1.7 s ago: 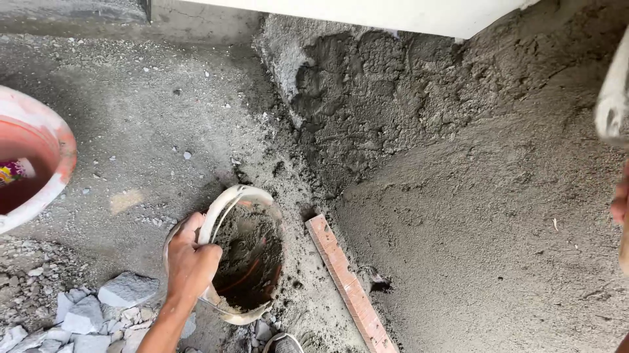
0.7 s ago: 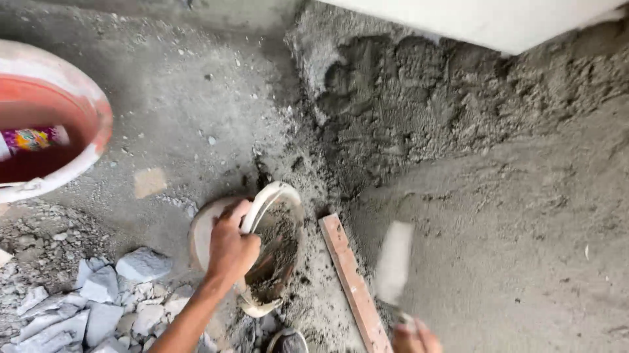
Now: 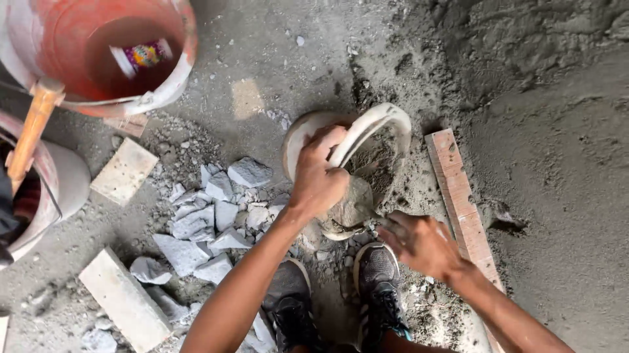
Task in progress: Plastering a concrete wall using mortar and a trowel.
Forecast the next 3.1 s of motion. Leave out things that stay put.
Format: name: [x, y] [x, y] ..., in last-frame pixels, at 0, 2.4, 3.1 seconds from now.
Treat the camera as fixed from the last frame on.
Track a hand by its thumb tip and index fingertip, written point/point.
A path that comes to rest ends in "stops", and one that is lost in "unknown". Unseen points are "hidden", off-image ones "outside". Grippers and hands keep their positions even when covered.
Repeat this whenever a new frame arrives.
steel trowel with wooden handle: [354, 209] hidden outside
left hand: [338, 173]/[349, 137] [320, 148]/[328, 125] [328, 151]/[339, 128]

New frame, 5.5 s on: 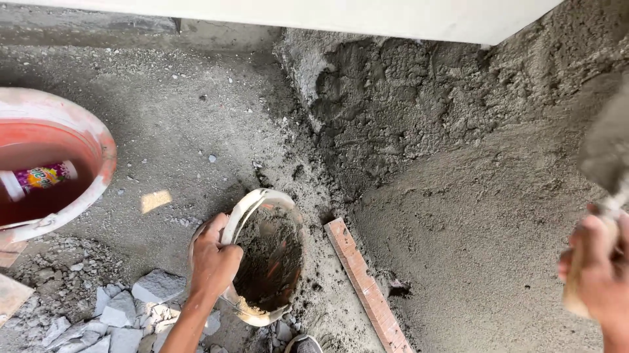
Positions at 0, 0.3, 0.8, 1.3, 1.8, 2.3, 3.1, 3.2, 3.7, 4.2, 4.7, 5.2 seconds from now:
white mortar bucket: [255, 257] [250, 253] [250, 258] [251, 256] [245, 275] [237, 266] [243, 271] [241, 272] [238, 263] [188, 256] stops
steel trowel with wooden handle: [607, 172] [612, 103] [517, 131] [527, 174] [291, 275] [305, 249] [284, 265] [307, 254] [260, 286] [255, 244] [258, 235] [311, 228]
small purple printed plastic cup: [39, 178] [39, 178] [39, 178] [39, 178] [39, 178] [39, 178] [39, 178] [39, 178] [39, 178] [28, 186] [22, 190] [24, 166]
left hand: [231, 251]/[235, 231] [231, 247]/[235, 225] [238, 248]/[241, 222] [241, 249]/[249, 223] [259, 260]/[264, 233] [234, 273]/[248, 241] [222, 283]/[234, 249] [223, 283]/[233, 249] [214, 271]/[217, 241] [22, 194]/[11, 194] outside [6, 193]/[26, 165]
right hand: [587, 218]/[596, 221] [597, 159]/[592, 169] [504, 186]/[508, 190] [493, 246]/[487, 242] [312, 304]/[301, 289] [331, 284]/[335, 273] [321, 258]/[329, 255] [329, 253]/[337, 247] [313, 310]/[311, 318] [294, 285]/[301, 276] [307, 276]/[306, 255] [328, 268]/[336, 260]

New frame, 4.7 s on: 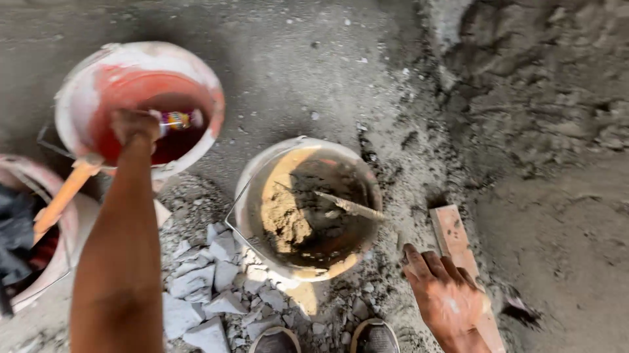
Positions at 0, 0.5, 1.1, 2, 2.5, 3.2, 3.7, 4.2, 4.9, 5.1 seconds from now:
white mortar bucket: [309, 209] [309, 209] [309, 209] [309, 209] [302, 214] [320, 208] [306, 198] [324, 189] [321, 185] [315, 186]
steel trowel with wooden handle: [362, 210] [425, 218] [423, 224] [498, 222] [377, 225] [330, 242] [320, 197] [335, 182] [338, 197] [326, 212]
small purple printed plastic cup: [175, 121] [173, 100] [288, 225] [152, 123] [147, 144] stops
left hand: [143, 105]/[139, 112] [160, 126]/[176, 102] [258, 235]/[294, 233] [146, 134]/[150, 117] [258, 219]/[245, 200] [286, 209]/[283, 200] [281, 171]/[281, 161] [288, 171]/[286, 159] [293, 167]/[290, 159] [296, 171]/[296, 160]
right hand: [407, 271]/[412, 248] [436, 270]/[448, 265] [436, 277]/[451, 268] [489, 295]/[490, 292] [435, 276]/[436, 258] [353, 267]/[356, 249] [364, 217]/[357, 205] [374, 205]/[370, 197] [385, 218]/[384, 209] [364, 219]/[376, 214]

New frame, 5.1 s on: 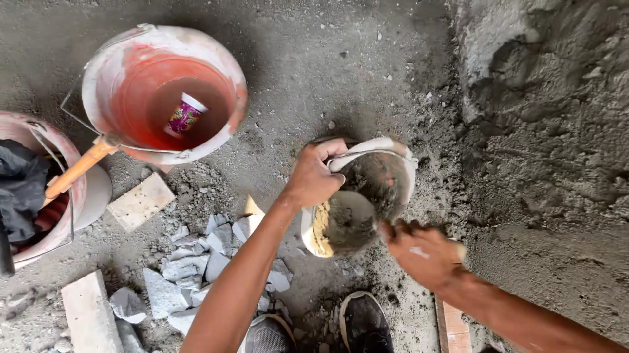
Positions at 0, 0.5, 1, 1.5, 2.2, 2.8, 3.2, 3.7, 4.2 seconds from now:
white mortar bucket: [358, 194] [376, 195] [378, 194] [376, 196] [374, 194] [371, 180] [381, 176] [368, 187] [384, 188]
steel trowel with wooden handle: [354, 220] [354, 213] [382, 198] [376, 191] [366, 218] [382, 192] [475, 137] [458, 179] [357, 212]
left hand: [338, 174]/[341, 163] [336, 171]/[338, 159] [344, 166]/[345, 154] [365, 168]/[363, 154] [355, 171]/[355, 161] [333, 157]/[333, 147] [341, 156]/[341, 149] [351, 161]/[347, 153] [348, 166]/[351, 158]
right hand: [393, 236]/[405, 233] [390, 237]/[394, 233] [411, 221]/[423, 238] [417, 235]/[419, 230] [427, 237]/[418, 225] [419, 228]/[426, 229] [485, 132]/[484, 153] [500, 235]/[499, 230] [400, 243]/[392, 231]

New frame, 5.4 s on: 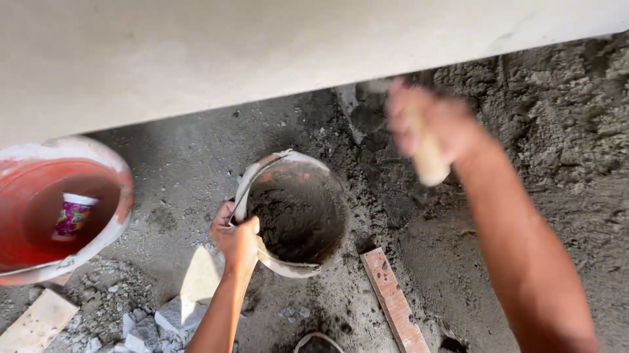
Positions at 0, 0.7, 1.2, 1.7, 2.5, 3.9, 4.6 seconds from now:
white mortar bucket: [292, 213] [299, 230] [298, 215] [271, 208] [280, 220] [249, 204] [255, 210]
steel trowel with wooden handle: [388, 90] [321, 228] [303, 237] [290, 154] [317, 203] [445, 74] [404, 92]
left hand: [254, 217]/[247, 215] [281, 227]/[275, 218] [267, 224]/[263, 214] [230, 221]/[222, 217] [265, 225]/[267, 213] [214, 224]/[204, 216] [234, 218]/[221, 218]
right hand: [407, 103]/[398, 107] [359, 249]/[353, 244] [332, 258]/[337, 248] [329, 170]/[340, 188] [360, 237]/[357, 231] [464, 107]/[446, 118] [392, 74]/[383, 88]

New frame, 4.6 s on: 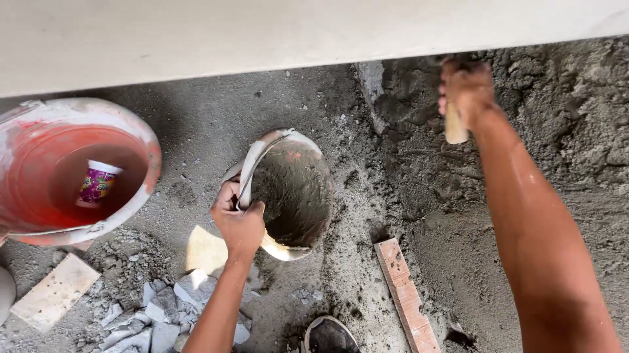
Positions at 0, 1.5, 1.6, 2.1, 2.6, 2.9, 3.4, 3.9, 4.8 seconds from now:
white mortar bucket: [282, 194] [294, 195] [296, 201] [297, 217] [285, 213] [304, 195] [234, 202] [235, 206] [240, 202]
steel trowel with wooden handle: [454, 88] [572, 229] [433, 209] [321, 228] [338, 197] [293, 227] [293, 166] [400, 115] [431, 121]
left hand: [260, 200]/[249, 199] [282, 205]/[270, 206] [285, 208]/[275, 207] [293, 224]/[300, 207] [265, 227]/[260, 228] [271, 237]/[262, 238] [196, 234]/[182, 223] [199, 229]/[188, 222] [214, 218]/[205, 214]
right hand: [444, 67]/[431, 82] [578, 297]/[556, 293] [465, 299]/[449, 267] [351, 248]/[331, 226] [372, 245]/[366, 232] [322, 247]/[322, 242] [335, 188]/[331, 194] [408, 136]/[404, 141] [439, 161]/[446, 174]

